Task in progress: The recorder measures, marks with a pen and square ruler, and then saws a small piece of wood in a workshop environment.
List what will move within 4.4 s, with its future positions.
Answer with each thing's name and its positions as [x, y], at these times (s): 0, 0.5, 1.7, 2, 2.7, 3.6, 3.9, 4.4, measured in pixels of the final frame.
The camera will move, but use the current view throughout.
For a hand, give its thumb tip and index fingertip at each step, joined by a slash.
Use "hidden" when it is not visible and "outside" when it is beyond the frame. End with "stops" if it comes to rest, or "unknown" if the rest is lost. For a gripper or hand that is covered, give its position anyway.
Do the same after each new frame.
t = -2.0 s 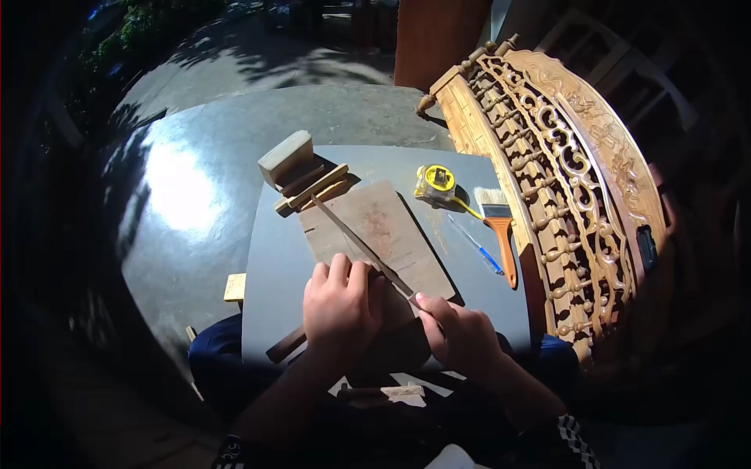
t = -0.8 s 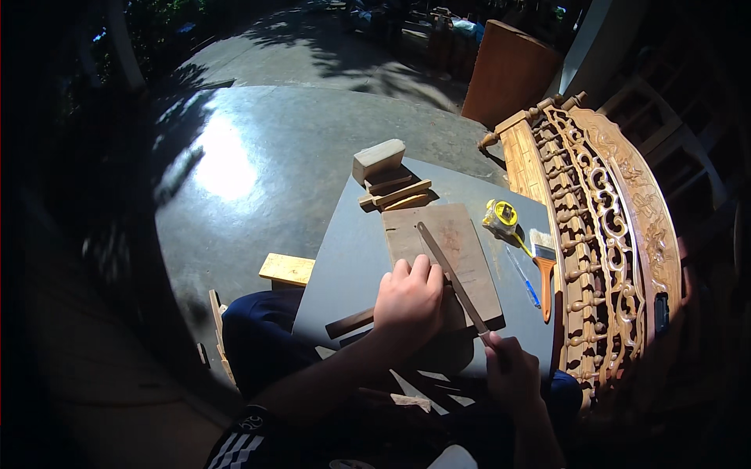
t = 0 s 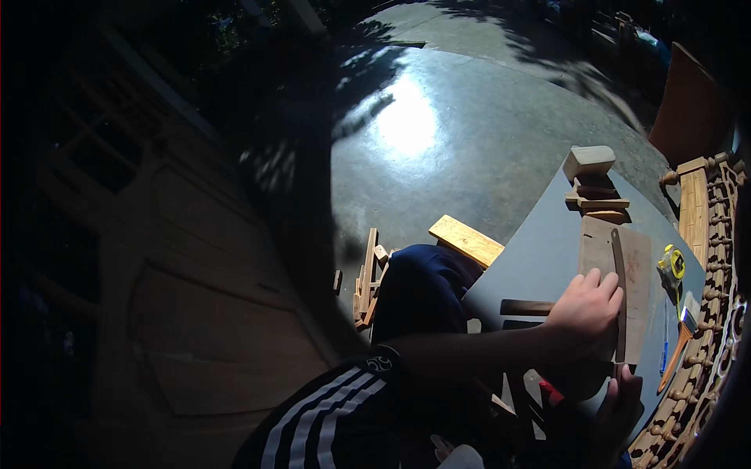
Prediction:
hacksaw blade with reddish handle: [622, 328] [630, 332] [626, 348] [622, 341] [631, 342] [610, 344] [611, 371] [611, 353]
dark wooden stick: [556, 311] [564, 315] [561, 314] [558, 318] [566, 325] [548, 307] [554, 312] [556, 310]
left hand: [603, 319]/[605, 301] [606, 330]/[608, 312] [602, 326]/[608, 309] [600, 335]/[604, 319] [608, 348]/[611, 331] [602, 326]/[605, 312] [609, 318]/[608, 304] [607, 320]/[608, 307]
right hand: [618, 385]/[622, 374] [609, 391]/[618, 379] [615, 405]/[622, 394] [609, 397]/[612, 389] [612, 397]/[619, 388] [594, 401]/[609, 384] [590, 425]/[603, 412] [590, 412]/[605, 392]

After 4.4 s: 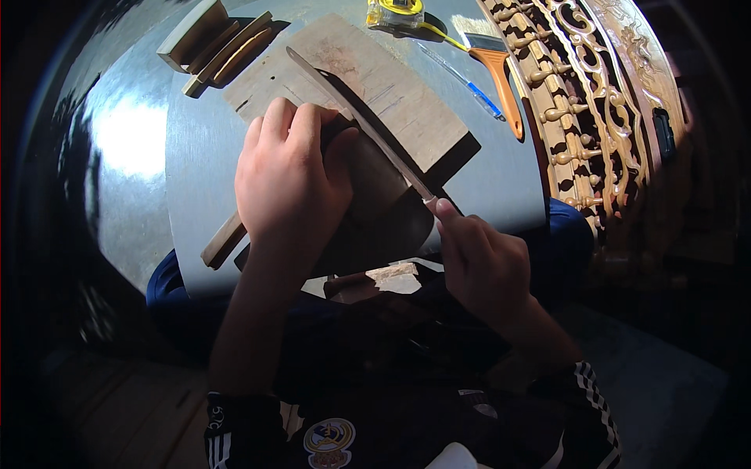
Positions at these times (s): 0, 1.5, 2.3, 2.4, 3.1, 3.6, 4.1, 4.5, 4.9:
hacksaw blade with reddish handle: [397, 158] [431, 114] [414, 112] [411, 109] [475, 166] [419, 176] [415, 185] [436, 184] [420, 144]
dark wooden stick: [264, 199] [307, 183] [304, 190] [306, 186] [311, 175] [259, 198] [272, 191] [261, 196] [286, 197]
left hand: [345, 137]/[327, 125] [365, 145]/[346, 131] [366, 147]/[347, 132] [365, 146]/[344, 133] [368, 140]/[356, 127] [336, 128]/[314, 116] [350, 136]/[324, 123] [332, 128]/[309, 118] [337, 148]/[323, 135]
right hand: [447, 233]/[436, 204] [477, 192]/[474, 169] [466, 176]/[461, 157] [462, 177]/[458, 157] [508, 232]/[507, 211] [469, 241]/[467, 222] [465, 245]/[463, 231] [483, 243]/[480, 223] [473, 206]/[466, 186]

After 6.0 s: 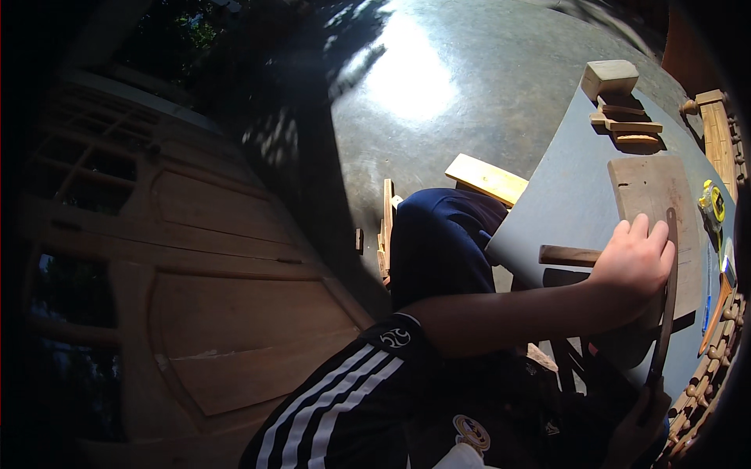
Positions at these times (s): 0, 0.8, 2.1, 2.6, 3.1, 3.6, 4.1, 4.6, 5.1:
hacksaw blade with reddish handle: [664, 337] [667, 283] [671, 324] [675, 313] [670, 322] [659, 318] [656, 330] [666, 291] [700, 286]
dark wooden stick: [602, 259] [595, 264] [612, 275] [612, 276] [602, 284] [616, 273] [622, 277] stops
left hand: [649, 268]/[648, 253] [645, 280]/[645, 264] [652, 293]/[654, 271] [654, 291]/[657, 272] [651, 290]/[652, 277] [654, 286]/[656, 269] [657, 281]/[660, 266] [656, 284]/[657, 267] [646, 289]/[653, 280]
right hand: [648, 389]/[658, 376] [656, 348]/[664, 333] [651, 376]/[662, 364] [658, 379]/[665, 367] [651, 387]/[660, 373] [640, 383]/[652, 370] [636, 392]/[651, 377] [655, 357]/[665, 338] [687, 345]/[701, 331]

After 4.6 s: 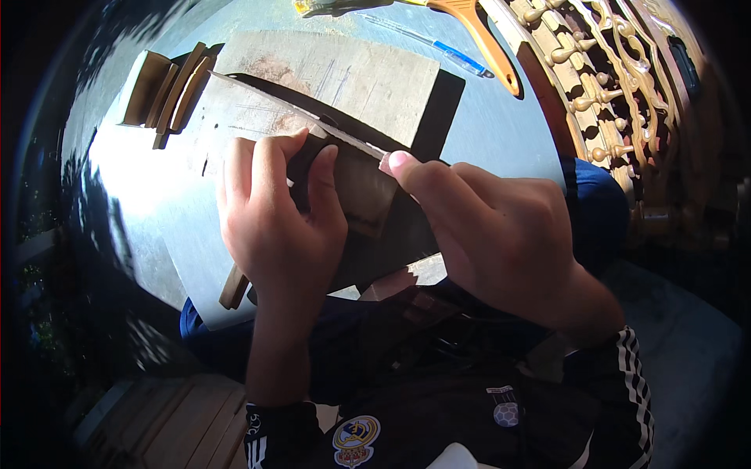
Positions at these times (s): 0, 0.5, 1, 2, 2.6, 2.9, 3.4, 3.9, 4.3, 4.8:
hacksaw blade with reddish handle: [346, 137] [386, 62] [383, 68] [387, 67] [385, 63] [360, 65] stops
dark wooden stick: [270, 220] [275, 214] [281, 211] [264, 216] [261, 227] [256, 232] [213, 229] [229, 240] [245, 243] [245, 237]
paintbrush with orange handle: [465, 12] [465, 12] [465, 12] [465, 12] [465, 12] [465, 12] [503, 11] [463, 98] [236, 159] [349, 183]
left hand: [328, 150]/[302, 143] [326, 169]/[309, 161] [329, 171]/[318, 175] [312, 159]/[291, 138] [302, 169]/[281, 148] [297, 167]/[272, 164] [203, 159]/[207, 175] [245, 160]/[215, 172] [281, 189]/[250, 189] [269, 179]/[240, 179]
right hand: [434, 196]/[409, 174] [464, 127]/[458, 93] [455, 116]/[452, 100] [459, 118]/[454, 97] [457, 118]/[454, 99] [510, 70]/[512, 47] [557, 49]/[558, 40] [557, 80]/[587, 87] [291, 167]/[282, 136] [473, 208]/[415, 166]

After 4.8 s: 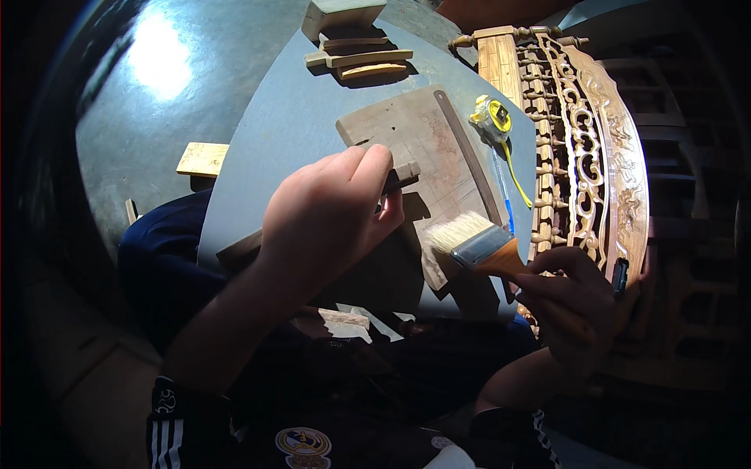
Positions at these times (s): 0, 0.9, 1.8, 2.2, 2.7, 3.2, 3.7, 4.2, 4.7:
dark wooden stick: [319, 217] [322, 215] [320, 213] [330, 223] [348, 266] stops
paintbrush with orange handle: [507, 261] [513, 256] [506, 174] [456, 96] [441, 178] [497, 202] [515, 249] [493, 167] [498, 132]
left hand: [383, 197]/[375, 179] [392, 193]/[376, 176] [400, 195]/[376, 178] [406, 214]/[385, 196] [422, 269]/[408, 266] [426, 265]/[411, 269] [420, 265]/[403, 264] [419, 268]/[400, 261] [417, 271]/[401, 260]
right hand: [524, 298]/[529, 272] [535, 279]/[543, 262] [526, 198]/[534, 186] [477, 111]/[482, 102] [473, 198]/[483, 188] [522, 226]/[532, 220] [526, 272]/[536, 269] [506, 186]/[512, 182] [506, 154]/[515, 148]

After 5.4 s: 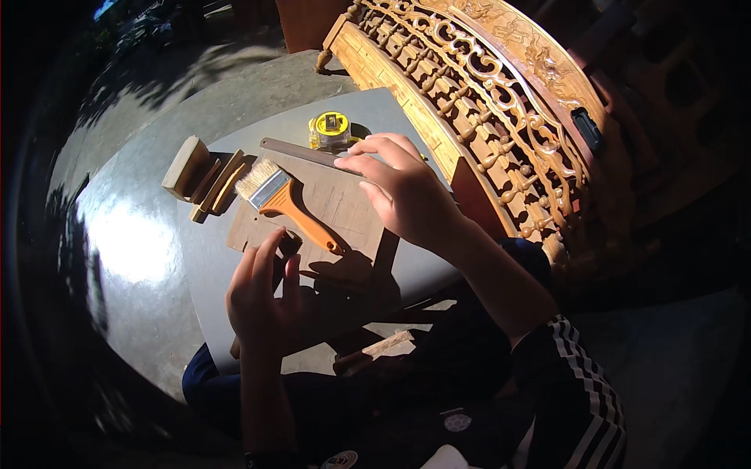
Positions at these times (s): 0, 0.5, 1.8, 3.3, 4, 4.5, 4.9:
dark wooden stick: [263, 295] [291, 293] [275, 280] [292, 241] [314, 225] [308, 226] [302, 238]
paintbrush with orange handle: [285, 206] [285, 206] [285, 206] [246, 227] [234, 231] stops
blue ballpoint pen: hidden hidden [388, 161] [361, 199] [448, 126] [417, 155] [362, 199]
left hand: [291, 261]/[283, 233] [333, 268]/[316, 251] [271, 300]/[267, 278] [303, 250]/[287, 237] [290, 271]/[274, 252] [289, 267]/[277, 240] [301, 259]/[287, 245]
right hand: [370, 190]/[351, 170] [409, 203]/[405, 182] [380, 168]/[382, 158] [337, 210]/[337, 202] [416, 112]/[424, 120] [371, 151]/[385, 156] [330, 206]/[345, 201]

